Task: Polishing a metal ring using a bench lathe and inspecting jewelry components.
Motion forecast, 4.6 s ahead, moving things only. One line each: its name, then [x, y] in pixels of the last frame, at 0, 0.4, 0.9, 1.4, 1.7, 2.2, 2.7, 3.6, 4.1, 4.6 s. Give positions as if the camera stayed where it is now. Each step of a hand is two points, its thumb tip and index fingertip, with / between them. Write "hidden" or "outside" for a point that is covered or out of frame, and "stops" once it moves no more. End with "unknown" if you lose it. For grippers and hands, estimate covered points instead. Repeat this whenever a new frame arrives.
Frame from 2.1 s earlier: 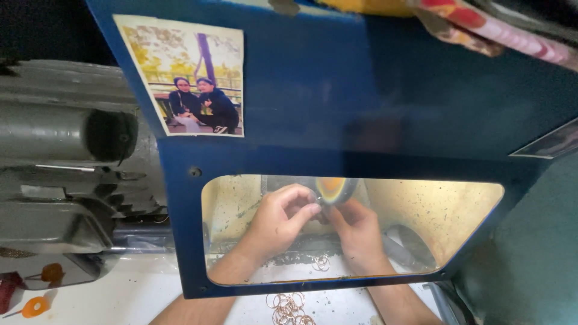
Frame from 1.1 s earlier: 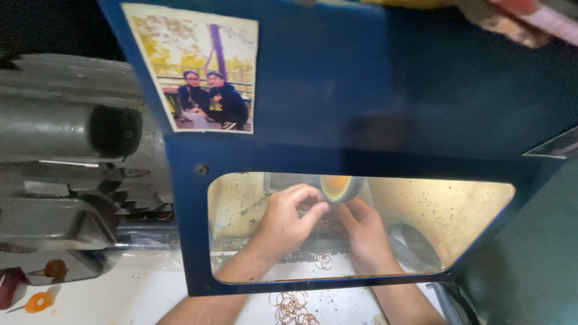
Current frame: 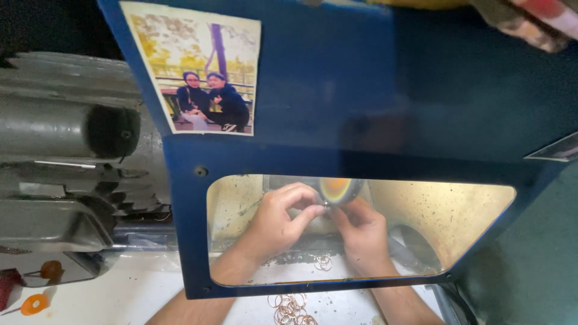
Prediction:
small metal ring: [325, 205] [323, 198] [328, 206] [323, 209] [323, 205] [325, 211] [325, 202] [331, 205] [325, 201] [332, 222]
left hand: [323, 207]/[320, 208] [324, 203]/[323, 205] [325, 207]/[324, 209] [318, 210]/[316, 208] [321, 203]/[321, 205] [317, 209]/[315, 210] [322, 203]/[324, 203] [327, 209]/[329, 208] [317, 204]/[321, 207] [320, 219]/[320, 217]
right hand: [329, 208]/[327, 198] [329, 202]/[322, 197] [333, 206]/[326, 199] [329, 211]/[326, 205] [328, 207]/[321, 204] [331, 215]/[328, 207] [333, 204]/[329, 195] [340, 203]/[335, 195] [333, 205]/[328, 201] [334, 228]/[334, 221]

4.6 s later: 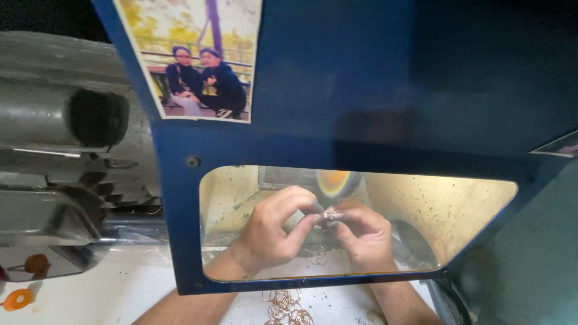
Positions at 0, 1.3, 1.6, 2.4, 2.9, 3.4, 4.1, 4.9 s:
small metal ring: hidden hidden hidden [325, 219] [323, 206] [322, 202] [323, 200] [324, 198]
left hand: [317, 214]/[317, 212] [308, 199]/[306, 206] [310, 205]/[307, 207] [323, 220]/[320, 215] [319, 213]/[317, 210] [318, 209]/[318, 212] [323, 205]/[323, 218] [326, 205]/[326, 215]
right hand: [330, 223]/[330, 216] [323, 249]/[314, 246] [297, 300]/[297, 287] [325, 212]/[325, 209] [327, 209]/[322, 208] [325, 204]/[316, 212] [326, 201]/[315, 206] [329, 201]/[322, 207]

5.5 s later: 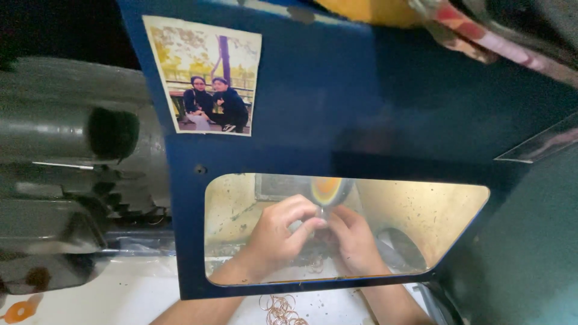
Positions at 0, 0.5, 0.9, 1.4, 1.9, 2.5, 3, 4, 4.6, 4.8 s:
small metal ring: [322, 213] [325, 220] [319, 207] [308, 206] [302, 195] [294, 189] [295, 189] [317, 208] stops
left hand: [323, 219]/[324, 223] [325, 227]/[326, 228] [319, 211]/[320, 223] [308, 216]/[308, 215] [304, 207]/[301, 207] [297, 197]/[294, 198] [298, 197]/[295, 199] [318, 214]/[315, 220] [320, 212]/[318, 217] [319, 212]/[319, 216]
right hand: [326, 212]/[316, 215] [327, 218]/[315, 218] [324, 210]/[316, 217] [312, 214]/[306, 202] [318, 216]/[315, 200] [309, 228]/[307, 205] [310, 226]/[305, 207] [321, 209]/[314, 215] [323, 207]/[314, 209] [322, 207]/[314, 210]

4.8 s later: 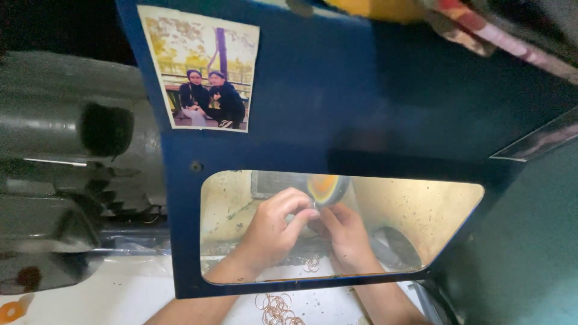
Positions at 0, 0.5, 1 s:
small metal ring: [314, 205] [318, 212] [322, 219]
left hand: [315, 212]/[315, 216] [316, 218]/[318, 218] [321, 229]/[316, 226]
right hand: [318, 207]/[310, 210] [320, 214]/[311, 210] [324, 218]/[317, 217]

